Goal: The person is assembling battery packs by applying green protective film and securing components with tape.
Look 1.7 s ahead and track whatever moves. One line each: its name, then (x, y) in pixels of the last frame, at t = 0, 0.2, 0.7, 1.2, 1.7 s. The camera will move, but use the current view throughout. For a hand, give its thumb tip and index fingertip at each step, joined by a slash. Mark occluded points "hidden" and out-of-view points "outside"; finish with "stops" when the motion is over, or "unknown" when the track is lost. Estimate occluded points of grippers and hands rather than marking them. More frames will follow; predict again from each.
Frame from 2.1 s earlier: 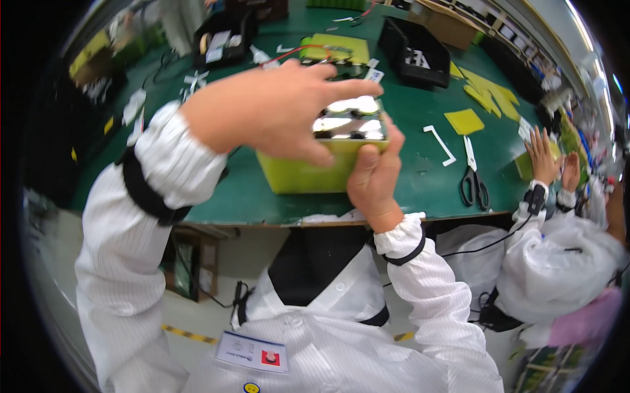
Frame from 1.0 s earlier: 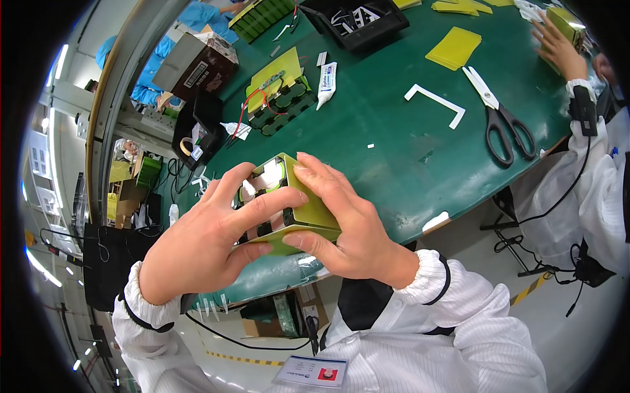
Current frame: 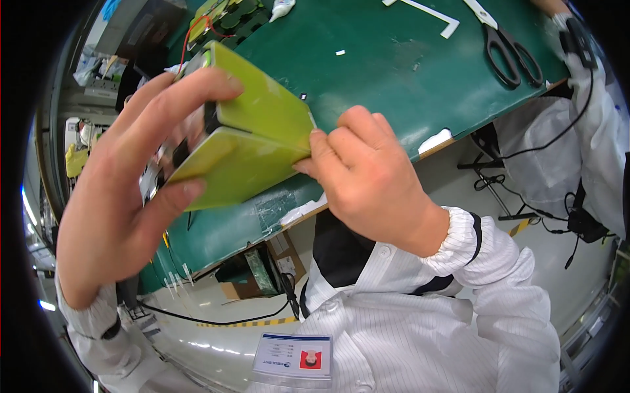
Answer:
battery pack with yellow-green side panels: (236, 138) (227, 142) (234, 136) (252, 136) (237, 146)
left hand: (174, 199)/(211, 94) (178, 167)/(219, 60) (233, 132)/(281, 37) (197, 128)/(230, 47) (189, 145)/(218, 64)
right hand: (313, 169)/(317, 139) (308, 142)/(311, 119) (283, 233)/(275, 233) (209, 267)/(205, 263) (184, 250)/(186, 246)

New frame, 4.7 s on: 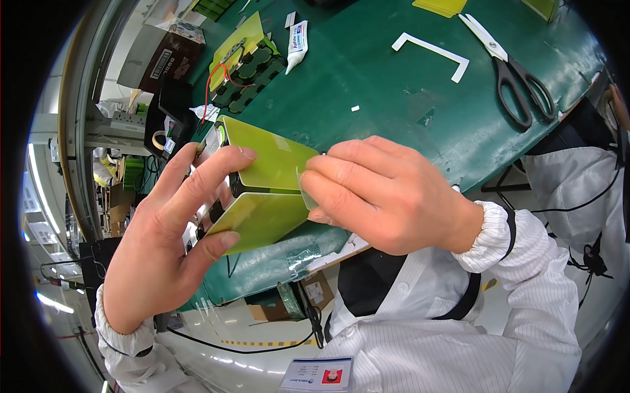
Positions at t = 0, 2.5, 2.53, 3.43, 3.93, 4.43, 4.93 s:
battery pack with yellow-green side panels: (256, 185) (232, 215) (233, 212) (261, 186) (264, 184) (257, 181) (256, 180)
strip of clear tape: (305, 189) (336, 197) (336, 195) (303, 180) (291, 180) (286, 190) hidden
left hand: (227, 251)/(238, 160) (248, 220)/(241, 142) (247, 221)/(240, 143) (239, 219)/(233, 138) (242, 219)/(229, 150) (242, 232)/(223, 157) (242, 229)/(236, 163)
right hand: (325, 209)/(317, 180) (317, 176)/(327, 176) (317, 177)/(325, 176) (291, 206)/(314, 174) (285, 218)/(317, 177) (298, 236)/(301, 177) (302, 233)/(293, 174)

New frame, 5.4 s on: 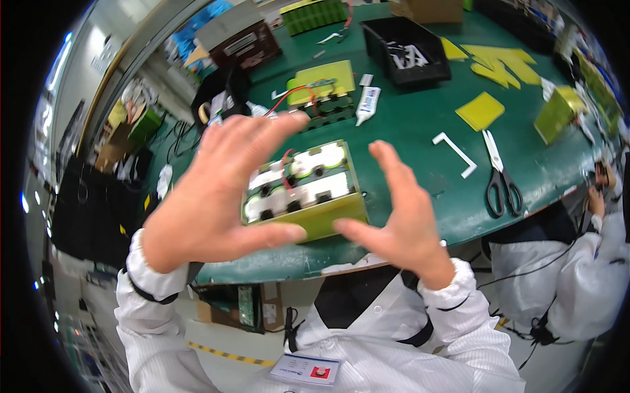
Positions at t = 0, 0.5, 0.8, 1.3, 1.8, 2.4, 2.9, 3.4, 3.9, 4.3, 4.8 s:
battery pack with yellow-green side panels: (303, 195) (314, 195) (319, 187) (311, 197) (285, 216) (276, 222) (312, 218) (314, 204) (313, 197) (326, 173) (341, 154)
left hand: (293, 237)/(290, 120) (321, 235)/(254, 179) (335, 213)/(274, 167) (342, 229)/(263, 186) (344, 231)/(261, 192) (340, 222)/(270, 187) (314, 213)/(262, 178) (311, 218)/(263, 175) (310, 215)/(275, 176) (358, 202)/(311, 172) (371, 188)/(337, 155)
right hand: (345, 223)/(381, 142) (366, 206)/(343, 112) (374, 194)/(332, 111) (375, 188)/(325, 127) (322, 249)/(271, 178) (283, 248)/(251, 180) (269, 227)/(240, 132) (308, 241)/(325, 241) (308, 237)/(320, 239) (345, 233)/(340, 221) (204, 298)/(205, 291)

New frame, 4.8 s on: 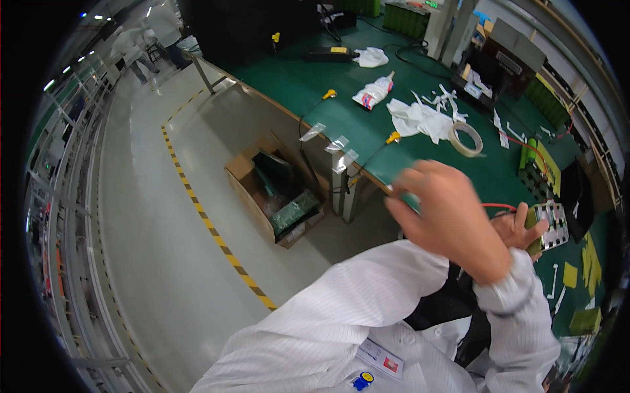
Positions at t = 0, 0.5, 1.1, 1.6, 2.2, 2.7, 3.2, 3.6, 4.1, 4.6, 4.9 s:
battery pack with yellow-green side panels: (546, 228) (556, 233) (560, 236) (558, 237) (552, 238) (541, 231) (532, 232) (531, 238) (531, 242) (531, 245) (527, 250)
strip of clear tape: (345, 161) (352, 164) (379, 145) (379, 144) (375, 135) (479, 295) (498, 284) (504, 259) (511, 260) (525, 283) (512, 290)
left hand: (528, 257)/(539, 223) (543, 221)/(543, 180) (540, 227)/(538, 189) (534, 230)/(536, 193) (536, 265)/(547, 229) (531, 244)/(542, 204) (534, 232)/(538, 189) (537, 238)/(543, 195) unknown
right hand: (401, 202)/(407, 198) (361, 175)/(368, 161) (390, 142)/(396, 142) (385, 138)/(388, 141) (407, 133)/(404, 125) (479, 304)/(478, 297) (497, 289)/(492, 280) (503, 265)/(494, 251) (509, 268)/(499, 250) (515, 292)/(519, 283) (492, 294)/(508, 297)

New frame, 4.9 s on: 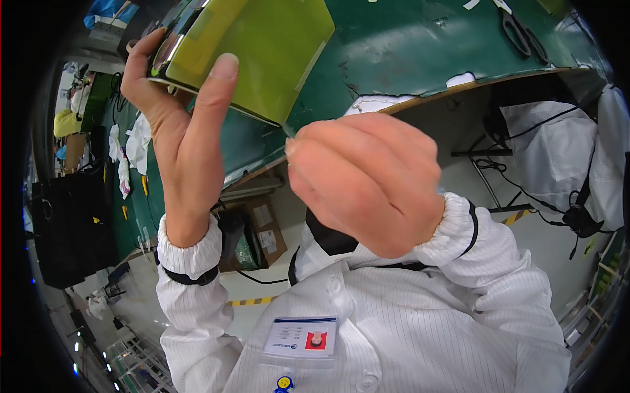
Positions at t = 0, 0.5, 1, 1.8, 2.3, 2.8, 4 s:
battery pack with yellow-green side panels: (246, 54) (239, 76) (232, 46) (228, 41) (242, 56) (244, 52) (227, 55)
strip of clear tape: (288, 131) (260, 158) (263, 155) (268, 152) (244, 160) (247, 155) (254, 149)
left hand: (218, 57)/(161, 33) (227, 102)/(148, 62) (215, 72)/(140, 39) (209, 65)/(139, 35) (212, 63)/(142, 38) (216, 59)/(145, 36) (206, 71)/(135, 44)
right hand: (313, 158)/(304, 147) (277, 191)/(273, 209) (266, 199)/(268, 197) (300, 164)/(292, 168) (269, 170)/(238, 220) (270, 164)/(246, 214) (281, 146)/(244, 216)

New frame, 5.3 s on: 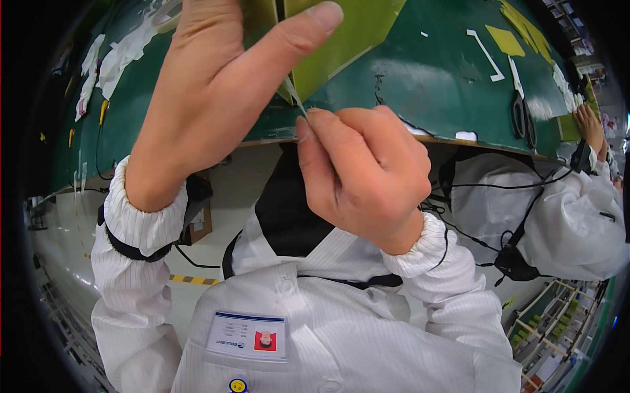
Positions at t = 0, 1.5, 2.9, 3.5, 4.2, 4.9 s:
battery pack with yellow-green side panels: (320, 39) (326, 40) (324, 23) (328, 23) (321, 14) outside
strip of clear tape: (296, 98) (284, 81) (294, 85) (299, 67) (295, 65) (308, 63)
left hand: (377, 20)/outside (270, 5)/outside (276, 5)/outside (289, 3)/outside outside (303, 20)/outside
right hand: (313, 129)/(319, 119) (274, 100)/(302, 105) (281, 71)/(319, 89) (315, 76)/(340, 72) (318, 67)/(336, 64) (318, 53)/(374, 55)

